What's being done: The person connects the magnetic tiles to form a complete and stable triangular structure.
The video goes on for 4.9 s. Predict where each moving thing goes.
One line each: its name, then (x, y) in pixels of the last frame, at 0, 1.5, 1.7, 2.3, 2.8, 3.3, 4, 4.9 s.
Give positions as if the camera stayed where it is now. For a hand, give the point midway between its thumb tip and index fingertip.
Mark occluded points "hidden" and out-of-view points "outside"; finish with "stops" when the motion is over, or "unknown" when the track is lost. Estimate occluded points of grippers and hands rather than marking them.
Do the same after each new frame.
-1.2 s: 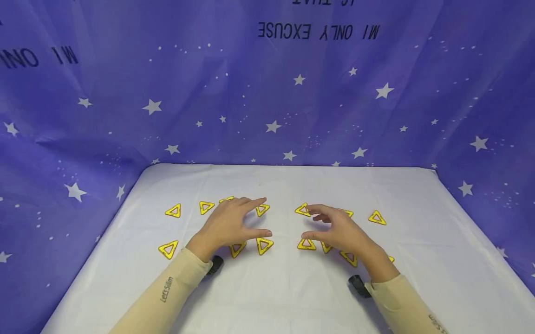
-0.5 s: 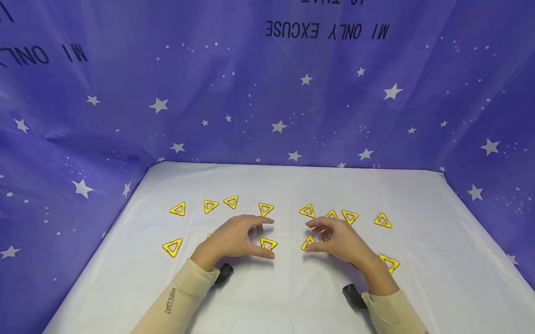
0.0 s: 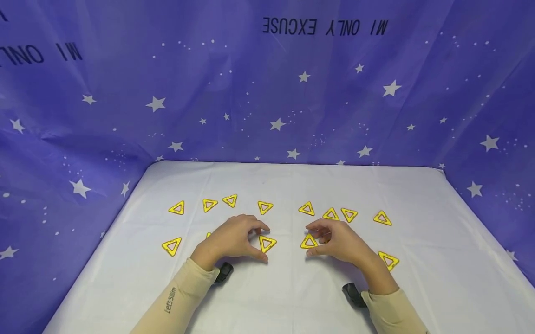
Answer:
yellow and red triangular magnetic tile: (267, 243) (289, 249) stops
yellow and red triangular magnetic tile: (309, 243) (309, 243) (309, 243) (311, 244) (308, 241) (303, 246) (297, 246) (299, 246)
left hand: (266, 248) (286, 252) (287, 251) (286, 250) (286, 250) (288, 249) (288, 248) (259, 204)
right hand: (306, 243) (311, 244) (312, 245) (313, 248) (309, 243) (303, 246) (296, 250) (297, 248)

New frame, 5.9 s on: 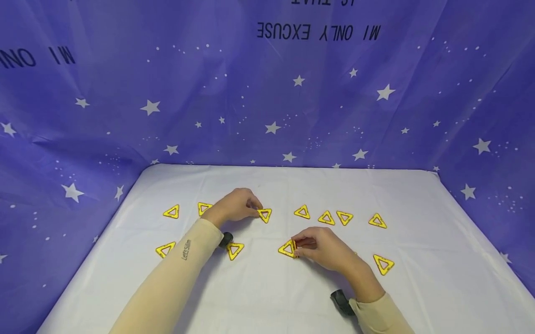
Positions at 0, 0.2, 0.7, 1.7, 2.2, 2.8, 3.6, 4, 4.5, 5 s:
yellow and red triangular magnetic tile: (265, 214) (268, 215) (278, 233) (286, 240) (286, 245) (291, 251) stops
yellow and red triangular magnetic tile: (324, 245) (324, 245) (324, 245) (324, 245) (324, 245) (324, 245) (317, 247) (312, 250) (303, 250) (302, 249)
left hand: (259, 214) (264, 212) (277, 232) (287, 243) (287, 242) (290, 252) (292, 253) (293, 254) (293, 254) (288, 249)
right hand: (291, 249) (291, 249) (292, 248) (291, 246) (321, 242) (329, 249) (319, 247) (312, 252) (301, 250) (294, 252)

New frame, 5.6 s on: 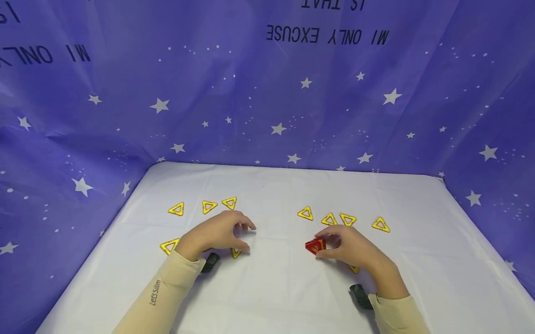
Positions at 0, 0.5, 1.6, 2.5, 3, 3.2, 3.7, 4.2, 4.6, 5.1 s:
yellow and red triangular magnetic tile: (237, 250) (237, 250) (264, 244) (294, 259) stops
yellow and red triangular magnetic tile: (348, 220) (348, 220) (348, 220) (348, 220) (348, 220) (348, 220) (348, 220) (349, 221) (345, 221) (326, 234)
left hand: (251, 242) (236, 251) (260, 249) (291, 261) stops
right hand: (315, 249) (323, 247) (348, 234) (354, 231) (356, 223) (355, 222) (352, 222) (351, 224) (346, 221) (327, 236)

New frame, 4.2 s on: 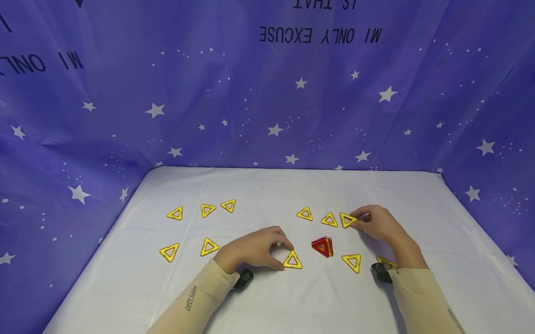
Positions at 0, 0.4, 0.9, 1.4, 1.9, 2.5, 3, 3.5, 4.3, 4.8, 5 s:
yellow and red triangular magnetic tile: (348, 220) (343, 221) (324, 234) (307, 254) (303, 257) (298, 255) stops
left hand: (286, 262) (287, 262) (290, 262) (289, 260) (290, 260) (288, 259) (263, 246) (211, 247) (205, 246) stops
right hand: (351, 223) (345, 221) (326, 236) (307, 255) (302, 259) (297, 258) (295, 255) stops

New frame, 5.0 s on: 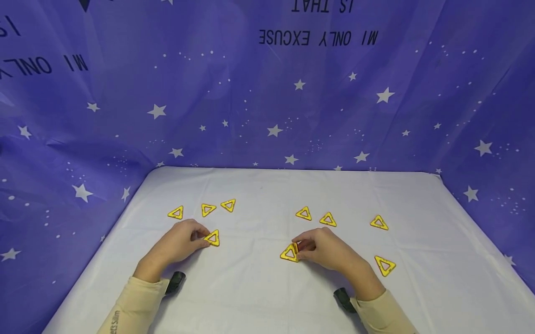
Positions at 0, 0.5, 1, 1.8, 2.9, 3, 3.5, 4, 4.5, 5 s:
yellow and red triangular magnetic tile: (213, 238) (238, 234) (276, 242) (286, 248) (284, 256) stops
left hand: (207, 241) (234, 234) (273, 241) (286, 249) (286, 253) (286, 256) stops
right hand: (293, 251) (294, 251) (294, 251) (296, 252) (303, 248) (309, 243) (344, 237) (355, 260) stops

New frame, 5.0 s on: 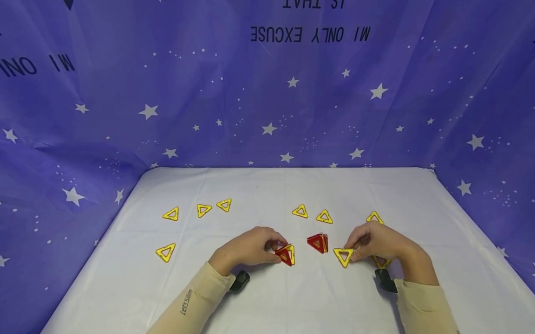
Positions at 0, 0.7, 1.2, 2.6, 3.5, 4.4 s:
yellow and red triangular magnetic tile: (288, 255) (291, 258) (295, 260) (294, 254) (310, 247) (329, 247)
yellow and red triangular magnetic tile: (286, 249) (288, 251) (291, 253) (294, 250) (310, 243) (329, 242)
yellow and red triangular magnetic tile: (284, 256) (287, 258) (291, 260) (292, 254) (309, 246) (327, 246)
yellow and red triangular magnetic tile: (344, 256) (321, 250) (303, 259) (299, 251) (316, 244) (334, 244)
yellow triangular magnetic tile: (166, 251) (166, 251) (166, 251) (166, 251) (165, 251) (218, 240)
left hand: (283, 256) (285, 258) (289, 260) (245, 243) (169, 255) (218, 243)
right hand: (348, 256) (323, 251) (306, 261) (293, 257) (310, 251) (327, 251)

